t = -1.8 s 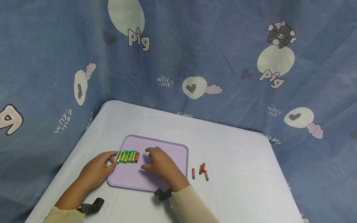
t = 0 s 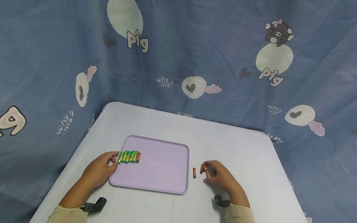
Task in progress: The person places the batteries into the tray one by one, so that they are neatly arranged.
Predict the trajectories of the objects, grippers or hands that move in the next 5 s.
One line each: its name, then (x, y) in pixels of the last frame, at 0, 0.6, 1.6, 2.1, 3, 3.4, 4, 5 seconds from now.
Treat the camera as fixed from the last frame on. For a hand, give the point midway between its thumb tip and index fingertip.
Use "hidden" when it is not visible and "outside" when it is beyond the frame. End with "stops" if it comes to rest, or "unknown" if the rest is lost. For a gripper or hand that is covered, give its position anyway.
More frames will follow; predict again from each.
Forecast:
red and black battery: (208, 174) (208, 173) (207, 170) (204, 165) (187, 159) (180, 157) (172, 157) (159, 158)
right hand: (199, 170) (200, 172) (200, 171) (196, 165) (180, 159) (173, 158) (165, 159) (153, 161)

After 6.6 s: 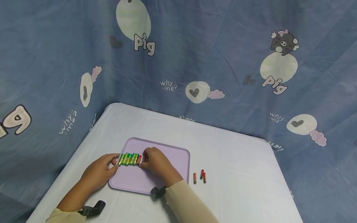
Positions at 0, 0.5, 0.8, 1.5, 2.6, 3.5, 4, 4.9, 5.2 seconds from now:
right hand: (137, 161) (136, 162) (135, 162) (136, 159) (164, 158) (197, 161) (196, 168) (196, 173) (195, 174)

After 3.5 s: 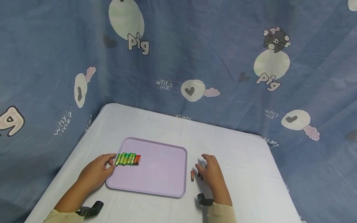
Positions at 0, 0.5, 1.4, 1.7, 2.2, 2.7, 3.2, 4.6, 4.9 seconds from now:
red and black battery: (199, 173) (199, 173) (200, 172) (200, 172) (200, 169) (192, 165) (172, 163) (148, 162) (146, 161)
right hand: (194, 159) (194, 166) (193, 171) (193, 172) (193, 170) (185, 164) (165, 164) (142, 167) (140, 167)

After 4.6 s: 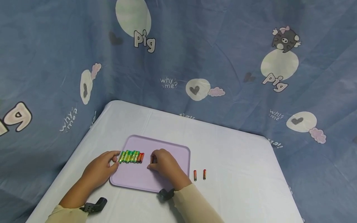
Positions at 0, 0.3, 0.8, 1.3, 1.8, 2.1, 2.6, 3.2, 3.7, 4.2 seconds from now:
red and black battery: (152, 160) (149, 159) (146, 159) stops
right hand: (146, 165) (143, 165) (139, 162) (139, 161) (137, 160) (138, 160) (149, 162) (175, 162) (200, 168) (197, 174)

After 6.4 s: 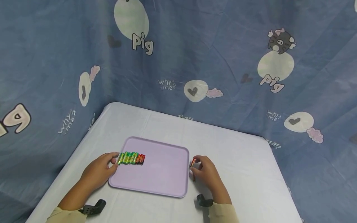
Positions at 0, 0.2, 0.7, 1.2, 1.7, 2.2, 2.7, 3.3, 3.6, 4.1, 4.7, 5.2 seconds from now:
red and black battery: (193, 163) (188, 162) (176, 160) (168, 158) (162, 161) (158, 160) (154, 160) (150, 159) (147, 159) stops
right hand: (187, 163) (182, 162) (171, 161) (164, 158) (158, 161) (154, 160) (150, 160) (146, 160) (144, 160) (141, 160) (141, 161) (148, 161)

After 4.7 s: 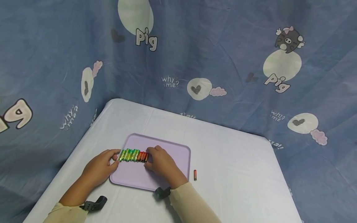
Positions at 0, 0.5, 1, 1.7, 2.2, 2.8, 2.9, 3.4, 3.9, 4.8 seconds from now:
red and black battery: (195, 175) (195, 175) (195, 175) (195, 175) (195, 175) (197, 174) (197, 173) (193, 165) (183, 160) (160, 158)
right hand: (142, 158) (150, 159) (170, 157) (187, 166) (188, 172) (188, 173) (188, 172) (184, 165) (174, 160) (153, 158)

